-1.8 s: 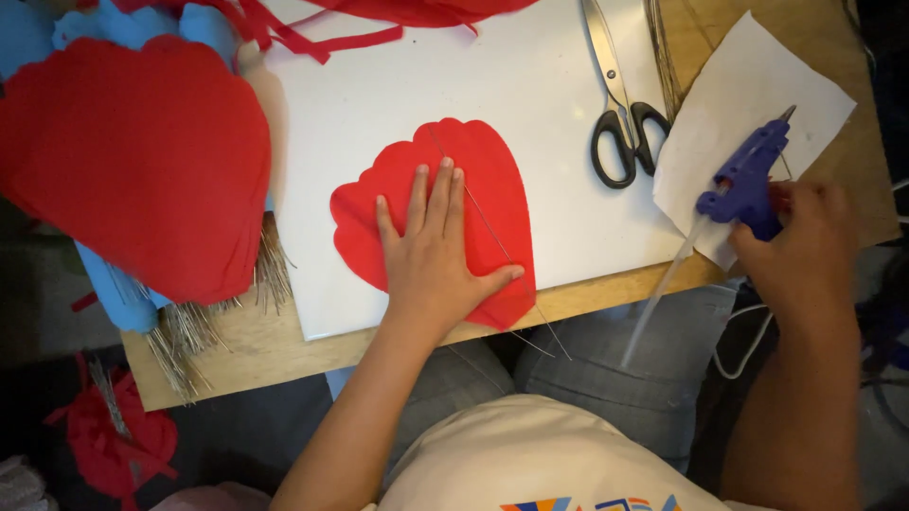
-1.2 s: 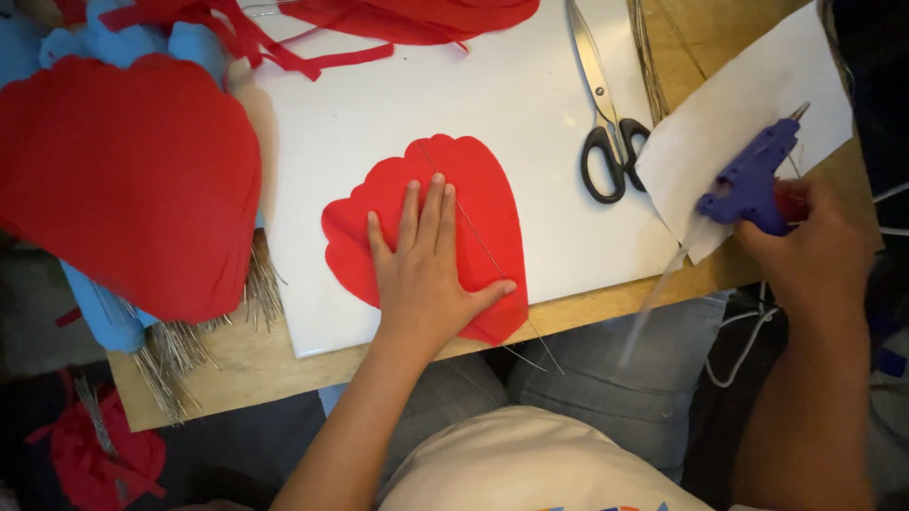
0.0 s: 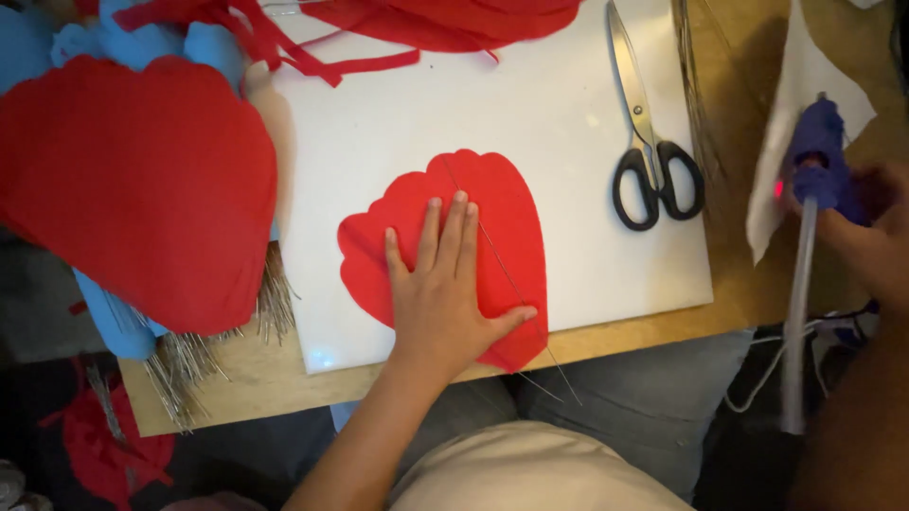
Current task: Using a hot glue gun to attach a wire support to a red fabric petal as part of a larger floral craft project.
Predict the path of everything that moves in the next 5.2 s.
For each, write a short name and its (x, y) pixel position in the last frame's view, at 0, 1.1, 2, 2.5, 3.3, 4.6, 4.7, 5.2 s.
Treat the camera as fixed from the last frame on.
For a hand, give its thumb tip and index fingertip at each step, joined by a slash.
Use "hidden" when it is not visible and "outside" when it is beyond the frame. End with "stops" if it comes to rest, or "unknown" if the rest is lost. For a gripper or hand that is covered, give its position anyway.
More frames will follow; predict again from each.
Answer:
blue hot glue gun: (821, 156) (833, 206) (713, 158) (723, 167) (849, 220) (542, 177) (538, 177) (520, 179)
white paper sheet: (798, 114) (824, 116) (693, 119) (697, 126) (709, 114) stops
right hand: (796, 205)/(845, 184) (787, 226)/(819, 187) (737, 204)/(740, 143) (756, 214)/(717, 137) (870, 280)/(899, 183) (529, 205)/(529, 208) (526, 206)/(526, 217) (511, 209)/(509, 205)

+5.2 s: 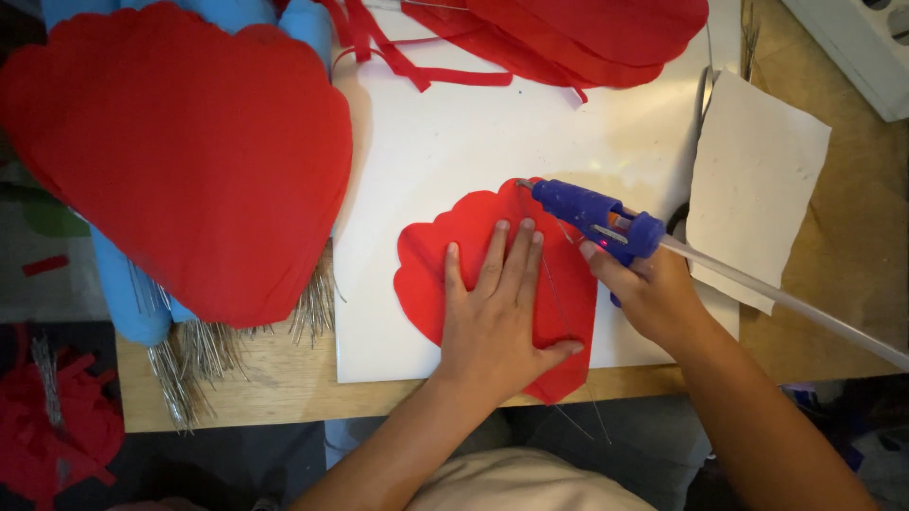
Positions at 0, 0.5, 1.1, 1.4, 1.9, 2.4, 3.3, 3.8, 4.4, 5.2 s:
blue hot glue gun: (599, 220) (598, 224) (595, 226) (589, 229) (596, 231) (600, 241) (802, 311) outside (846, 339) (862, 347)
white paper sheet: (756, 186) (756, 186) (756, 186) (756, 186) (756, 186) (756, 186) (756, 186) (848, 266) (840, 244) (840, 244)
left hand: (577, 347)/(537, 235) (578, 347)/(535, 235) (576, 347)/(536, 236) (576, 348)/(535, 235) (573, 348)/(534, 241) (575, 347)/(532, 238) (584, 349)/(552, 241) (585, 349)/(556, 242) (582, 348)/(553, 241) (585, 350)/(542, 243)
right hand: (586, 247)/(581, 242) (584, 248)/(581, 241) (583, 251)/(582, 247) (578, 256)/(584, 248) (586, 255)/(595, 249) (590, 267)/(612, 256) (747, 304)/(777, 296) (853, 408)/(898, 389) (806, 364)/(837, 324) (721, 221)/(718, 203)

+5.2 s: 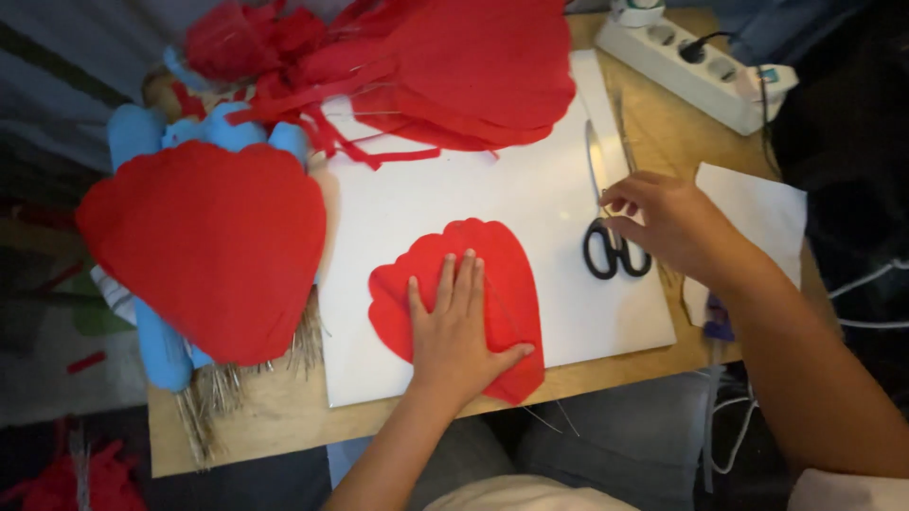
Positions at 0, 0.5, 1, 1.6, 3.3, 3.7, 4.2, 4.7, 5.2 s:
narrow red fabric strip: (310, 97) (310, 97) (310, 97) (343, 86) hidden (517, 326) (509, 309) (500, 292) (499, 288)
right hand: (607, 222)/(604, 210) (433, 160)/(435, 158) (350, 149)/(350, 149) (245, 104)/(257, 121) unknown

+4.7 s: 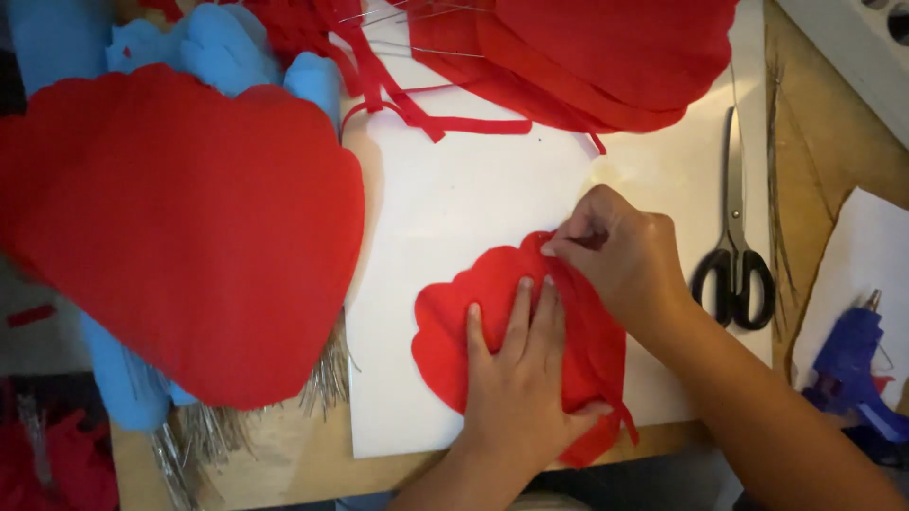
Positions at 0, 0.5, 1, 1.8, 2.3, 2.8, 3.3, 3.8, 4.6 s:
narrow red fabric strip: (585, 341) (586, 336) (589, 338) (554, 248) (590, 347) (540, 246) (582, 346) (582, 346) (579, 353)
left hand: (605, 411)/(556, 299) (603, 404)/(554, 297) (603, 406)/(555, 292) (602, 402)/(561, 292) (607, 407)/(556, 294) (606, 407)/(565, 299) (609, 419)/(562, 303) (617, 418)/(567, 307) (622, 430)/(572, 319)
right hand: (547, 247)/(572, 240) (545, 244)/(570, 248) (574, 248)/(563, 237) (553, 280)/(543, 237) (587, 268)/(560, 238) (553, 274)/(544, 238) (643, 349)/(638, 346) (670, 441)/(673, 450) (632, 453)/(647, 442)

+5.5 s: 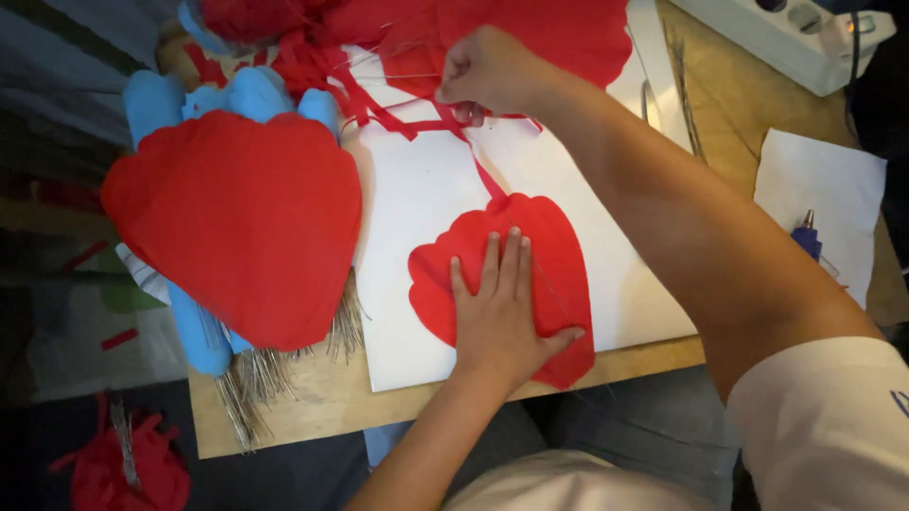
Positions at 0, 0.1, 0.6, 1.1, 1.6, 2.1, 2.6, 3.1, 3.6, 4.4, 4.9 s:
blue hot glue gun: (807, 246) (807, 246) (807, 246) (807, 246) (807, 246) (807, 246) (804, 278) (805, 280) outside (626, 231) (578, 233)
narrow red fabric strip: (473, 149) (473, 146) (500, 138) (491, 149) (465, 154) (497, 149) stops
right hand: (441, 98)/(451, 102) (444, 96)/(458, 99) (545, 127)/(544, 95) (510, 209)/(510, 189) (491, 186)/(502, 149) (791, 287)/(802, 267) (826, 327)/(862, 277) (812, 325)/(840, 272) (860, 313)/outside (602, 263)/(607, 261) (562, 253)/(559, 234)

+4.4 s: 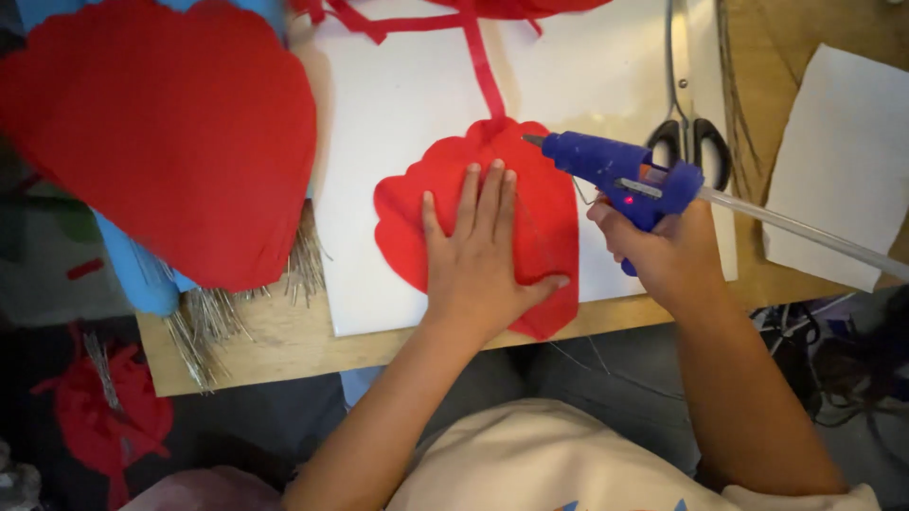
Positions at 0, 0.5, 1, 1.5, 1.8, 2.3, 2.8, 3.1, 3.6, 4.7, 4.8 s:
blue hot glue gun: (628, 173) (569, 174) (561, 173) (563, 172) (563, 174) (564, 176) (569, 181) (568, 183) (570, 185) (854, 225) (834, 222)
right hand: (596, 210)/(602, 208) (550, 197)/(549, 174) (544, 195)/(541, 177) (547, 192)/(551, 185) (549, 193)/(553, 189) (552, 198)/(561, 190) (556, 203)/(570, 203) (557, 207)/(578, 207) (560, 207)/(580, 204) (824, 259)/(871, 244) (815, 262)/(853, 243)

